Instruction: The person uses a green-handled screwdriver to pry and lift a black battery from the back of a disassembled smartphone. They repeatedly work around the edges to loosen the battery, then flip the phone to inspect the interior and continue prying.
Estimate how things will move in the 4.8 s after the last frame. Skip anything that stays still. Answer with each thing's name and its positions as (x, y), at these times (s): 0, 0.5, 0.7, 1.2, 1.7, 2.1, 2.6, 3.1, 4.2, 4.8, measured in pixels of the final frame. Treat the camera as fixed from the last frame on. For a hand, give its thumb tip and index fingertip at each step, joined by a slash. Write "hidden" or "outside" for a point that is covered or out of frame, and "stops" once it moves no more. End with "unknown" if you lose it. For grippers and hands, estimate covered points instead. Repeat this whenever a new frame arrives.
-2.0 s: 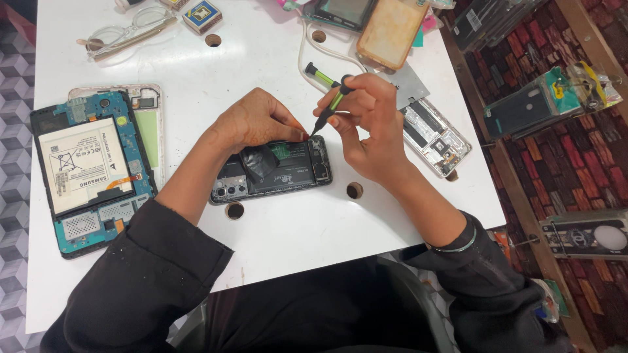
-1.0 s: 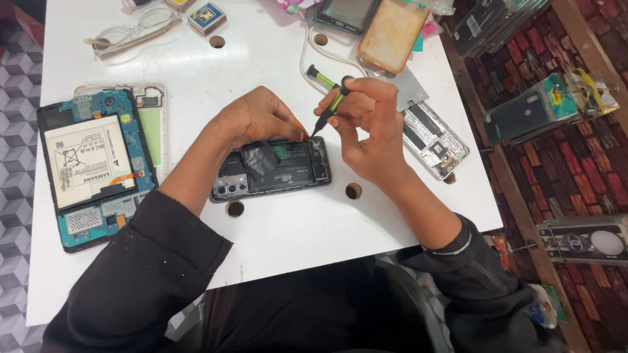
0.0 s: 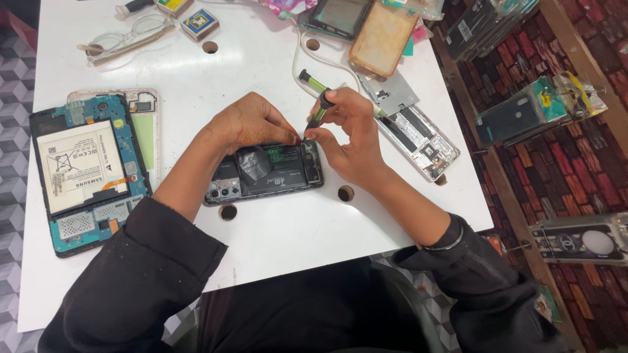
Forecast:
left hand: (295, 144)/(292, 138) (297, 172)/(295, 144) (296, 194)/(298, 137) (297, 200)/(291, 140) (301, 197)/(309, 112) (301, 198)/(302, 128) (297, 197)/(294, 137) (298, 196)/(296, 138) stops
right hand: (309, 131)/(331, 97) (304, 131)/(323, 93) (302, 133)/(322, 93) (302, 132)/(321, 93) (319, 126)/(322, 102) (308, 129)/(323, 95) (305, 129)/(322, 92) (309, 126)/(320, 95) (312, 124)/(322, 92) (321, 122)/(334, 89)

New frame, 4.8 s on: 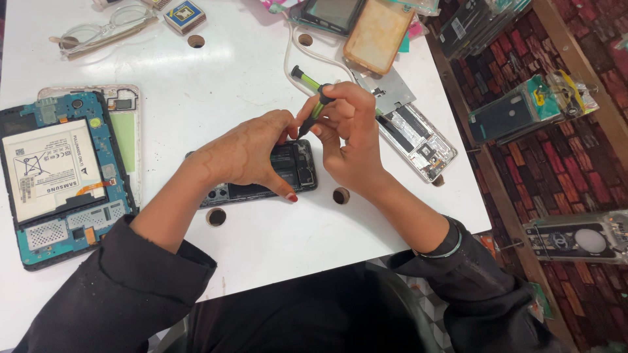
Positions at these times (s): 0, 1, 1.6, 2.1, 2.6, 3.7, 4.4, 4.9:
opened black smartphone: (257, 180) (256, 181) (254, 178) (254, 177) (250, 176) (259, 123) (291, 112) (291, 104)
green and black screwdriver: (313, 114) (316, 113) (328, 108) (331, 103) (316, 134) (334, 115) (354, 159) (350, 124)
left hand: (292, 203)/(291, 139) (290, 200)/(291, 142) (295, 148)/(294, 142) (283, 137)/(291, 136) (202, 89)/(187, 92) (161, 74)/(157, 68) (204, 90)/(199, 86) (203, 90)/(199, 90)
right hand: (315, 126)/(330, 93) (317, 127)/(334, 91) (324, 117)/(353, 87) (324, 112)/(355, 82) (296, 130)/(295, 111) (289, 144)/(313, 108) (313, 107)/(324, 115) (312, 126)/(327, 106)

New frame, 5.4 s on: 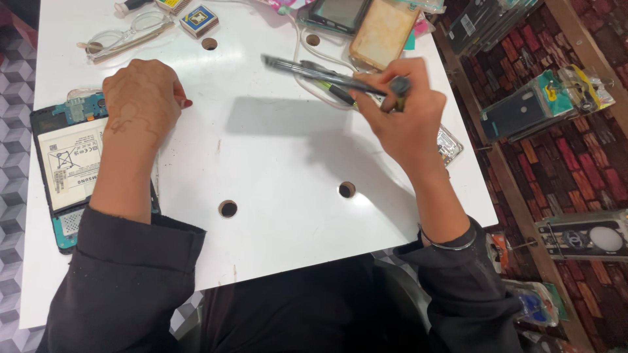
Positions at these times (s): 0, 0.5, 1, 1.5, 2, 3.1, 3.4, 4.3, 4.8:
opened black smartphone: (324, 76) (340, 59) (340, 63) (336, 67) (333, 69) (332, 73) (334, 70) (362, 56) (357, 59)
green and black screwdriver: (399, 94) (417, 102) (409, 105) (404, 106) (402, 108) (402, 109) (404, 110) (432, 112) (426, 111)
white charging cable: (296, 51) (296, 51) (296, 51) (296, 51) (296, 51) (296, 51) (296, 51) (310, 71) (310, 73)
left hand: (181, 102)/(177, 104) (186, 98)/(182, 92) (283, 127)/(308, 101) (270, 123)/(278, 88) (317, 135)/(302, 100) (232, 114)/(226, 80) (267, 106)/(274, 94) (306, 75)/(306, 66) (301, 79)/(305, 75)
right hand: (353, 86)/(384, 79) (373, 78)/(395, 84) (370, 85)/(395, 86) (367, 87)/(394, 87) (364, 87)/(392, 88) (363, 89)/(389, 93) (366, 87)/(392, 94) (389, 80)/(418, 88) (386, 81)/(413, 89)

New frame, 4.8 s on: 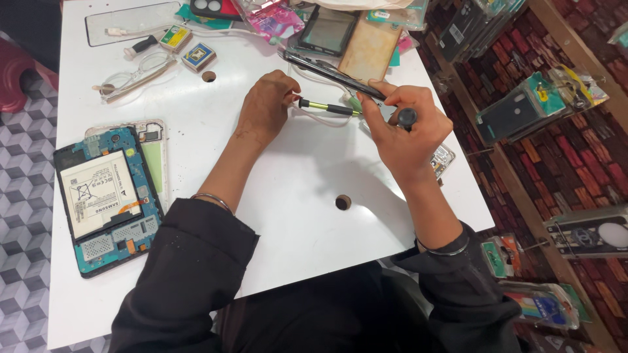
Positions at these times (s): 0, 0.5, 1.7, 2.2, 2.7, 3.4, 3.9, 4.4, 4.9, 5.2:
opened black smartphone: (336, 76) (340, 73) (285, 124) (269, 154) (266, 155) (263, 151) (263, 153) (270, 157) (280, 161) (285, 170)
green and black screwdriver: (405, 120) (405, 119) (343, 147) (314, 163) (301, 159) (300, 155) (307, 152) (311, 154) (332, 129) (334, 139)
white charging cable: (293, 93) (298, 96) (279, 86) stops
left hand: (292, 96)/(295, 92) (294, 99)/(294, 97) (171, 126)/(150, 124) (158, 127)/(155, 122) (158, 132)/(139, 112) (167, 167)/(141, 117) (176, 143)/(149, 100) (277, 149)/(269, 131) (279, 161)/(270, 141) (286, 168)/(273, 148)
right hand: (365, 95)/(390, 100) (367, 93)/(391, 100) (315, 127)/(333, 136) (299, 153)/(312, 154) (292, 172)/(297, 156) (288, 173)/(293, 157) (287, 166)/(291, 143) (292, 168)/(294, 149) (308, 127)/(320, 126) (356, 101)/(333, 126)

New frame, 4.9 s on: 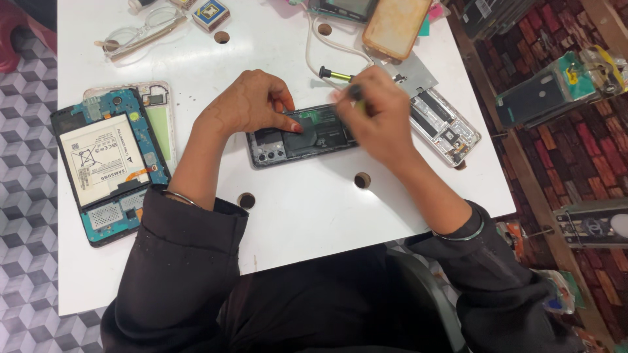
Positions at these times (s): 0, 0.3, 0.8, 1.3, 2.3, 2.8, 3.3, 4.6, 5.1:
opened black smartphone: (305, 132) (310, 142) (307, 145) (308, 146) (305, 146) (305, 147) (303, 146) (319, 145) (297, 131)
green and black screwdriver: (359, 101) (359, 112) (334, 95) (325, 103) (324, 113) (328, 102) (326, 107) (456, 41) (479, 41)
left hand: (297, 134)/(287, 113) (304, 142)/(291, 120) (301, 123)/(298, 119) (252, 130)/(263, 120) (242, 148)/(260, 132) (240, 142)/(254, 132) (241, 141)/(254, 129) (342, 170)/(351, 111) (322, 158)/(331, 86)
right hand: (334, 98)/(346, 98) (388, 72)/(358, 99) (330, 113)/(360, 55) (316, 124)/(341, 70) (303, 134)/(340, 84) (307, 124)/(344, 69) (304, 128)/(346, 76) (430, 45)/(504, 18) (457, 42)/(535, 27)

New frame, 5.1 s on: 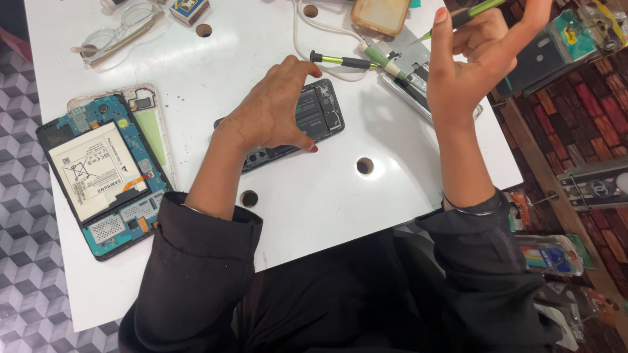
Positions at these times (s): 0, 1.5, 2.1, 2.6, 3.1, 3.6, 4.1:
opened black smartphone: (283, 127) (298, 129) (308, 127) (305, 128) stops
green and black screwdriver: (469, 13) (387, 51) (378, 59) (374, 60) (369, 66) (376, 75) (367, 86)
left hand: (313, 151)/(316, 75) (316, 154)/(322, 85) (320, 151)/(323, 82) (317, 152)/(320, 85) stops
right hand: (446, 15)/outside (366, 70)/(405, 10) (361, 80)/(392, 12) (355, 94)/(399, 16) (350, 99)/(390, 22) (354, 103)/(398, 32) (350, 112)/(385, 43)

